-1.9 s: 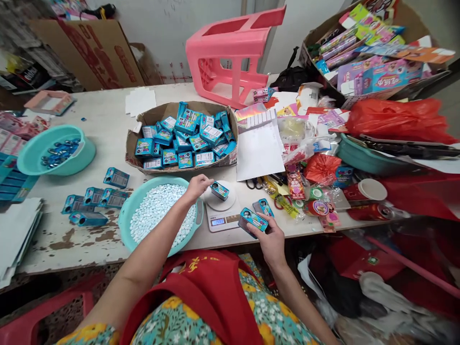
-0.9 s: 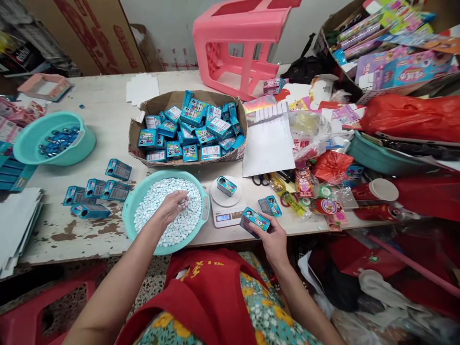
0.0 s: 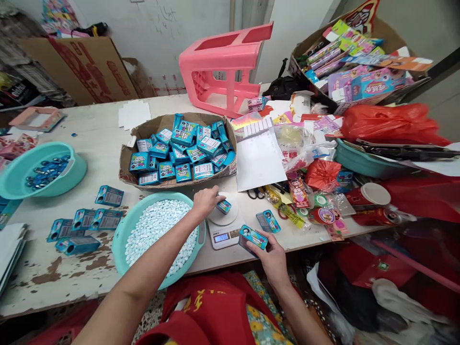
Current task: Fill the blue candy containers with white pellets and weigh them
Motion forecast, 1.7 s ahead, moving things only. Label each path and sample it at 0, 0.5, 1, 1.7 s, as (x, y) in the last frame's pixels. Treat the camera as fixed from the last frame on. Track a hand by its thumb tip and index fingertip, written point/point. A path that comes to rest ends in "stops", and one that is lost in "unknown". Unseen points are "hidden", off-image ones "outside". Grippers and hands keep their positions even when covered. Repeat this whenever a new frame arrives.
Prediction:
blue candy container: (253, 240) (250, 236) (248, 241) (258, 248)
left hand: (224, 198)/(216, 196) (185, 206)/(182, 214) (173, 225)/(170, 222) (215, 200)/(220, 201)
right hand: (250, 242)/(255, 231) (248, 239)/(253, 228) (246, 244)/(251, 231) (255, 251)/(260, 239)

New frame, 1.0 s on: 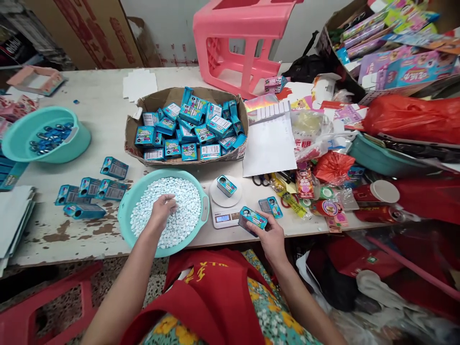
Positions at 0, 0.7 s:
blue candy container: (252, 220) (261, 228)
left hand: (178, 200)/(174, 197) (222, 179)/(227, 180)
right hand: (250, 222)/(255, 212) (258, 230)/(263, 220)

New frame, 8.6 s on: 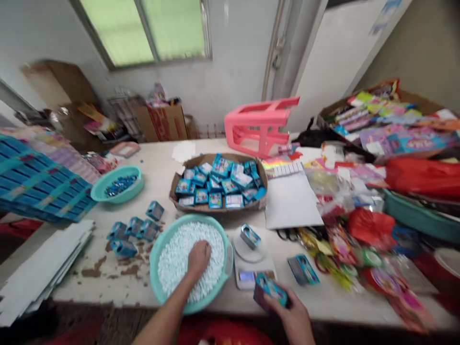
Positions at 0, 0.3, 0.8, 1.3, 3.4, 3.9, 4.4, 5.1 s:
blue candy container: (250, 237) (250, 237) (250, 237) (237, 225) (139, 251) stops
blue candy container: hidden (280, 305) (285, 311) (281, 310) (255, 240) (255, 240) (255, 240) (222, 247)
left hand: (207, 249)/(208, 252) (210, 249)/(210, 249) (213, 240)/(215, 238) (233, 232)/(231, 223) unknown

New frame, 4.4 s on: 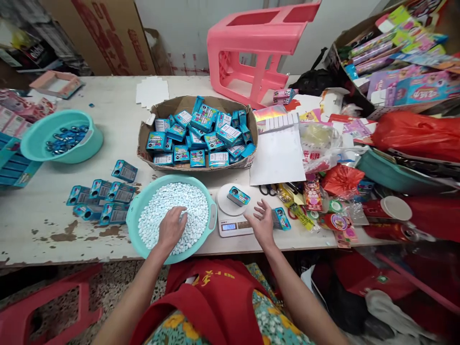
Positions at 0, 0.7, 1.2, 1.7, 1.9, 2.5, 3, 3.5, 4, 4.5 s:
blue candy container: (238, 196) (204, 207) (209, 205) (235, 200) stops
left hand: (186, 214)/(188, 210) (175, 190)/(186, 191) (177, 198)/(179, 197) (175, 206)/(176, 204) (177, 206)/(178, 204) (197, 206)/(195, 206) (203, 202)/(200, 204) (197, 206)/(195, 208) (218, 199)/(218, 199) (234, 194)/(239, 195)
right hand: (246, 214)/(261, 200) (200, 217)/(198, 207) (210, 215)/(213, 203) (235, 205)/(242, 199) (237, 209)/(245, 198) (254, 231)/(255, 227) (256, 234)/(256, 231) (250, 237)/(250, 233) (254, 240)/(254, 237) (263, 246)/(262, 243)

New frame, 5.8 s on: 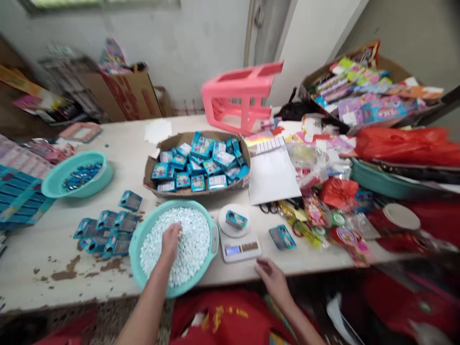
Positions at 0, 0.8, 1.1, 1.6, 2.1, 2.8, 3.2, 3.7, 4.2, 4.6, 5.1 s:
right hand: (257, 269)/(257, 265) (262, 269)/(263, 266) (269, 274)/(269, 272) (268, 270)/(268, 268) (266, 271)/(266, 269) (263, 271)/(264, 269) (268, 273)/(269, 270) (275, 276)/(276, 273) (273, 277)/(273, 274) (273, 283)/(274, 280) (268, 281)/(270, 278)

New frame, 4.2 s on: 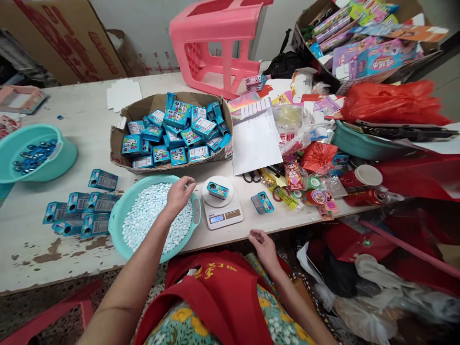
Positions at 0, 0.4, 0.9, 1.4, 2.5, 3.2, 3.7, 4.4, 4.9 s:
blue candy container: (217, 190) (217, 190) (214, 189) (216, 214) (169, 214) (168, 210) (41, 264) (62, 246) (62, 246)
blue candy container: (262, 202) (262, 202) (262, 202) (262, 202) (262, 202) (262, 202) (262, 202) (244, 194) (218, 189)
left hand: (194, 184)/(195, 184) (209, 189)/(209, 178) (212, 193)/(213, 185) (175, 200)/(175, 199) (113, 193)/(129, 209) (141, 215)/(145, 199) (38, 260)/(28, 255) (139, 216)/(133, 210) (177, 208)/(174, 212)
right hand: (249, 235)/(251, 232) (249, 239)/(251, 236) (245, 239)/(248, 235) (208, 220)/(217, 208) (163, 222)/(166, 208) (161, 219)/(168, 206) (218, 205)/(230, 187) (242, 197)/(250, 189) (235, 194)/(240, 187)

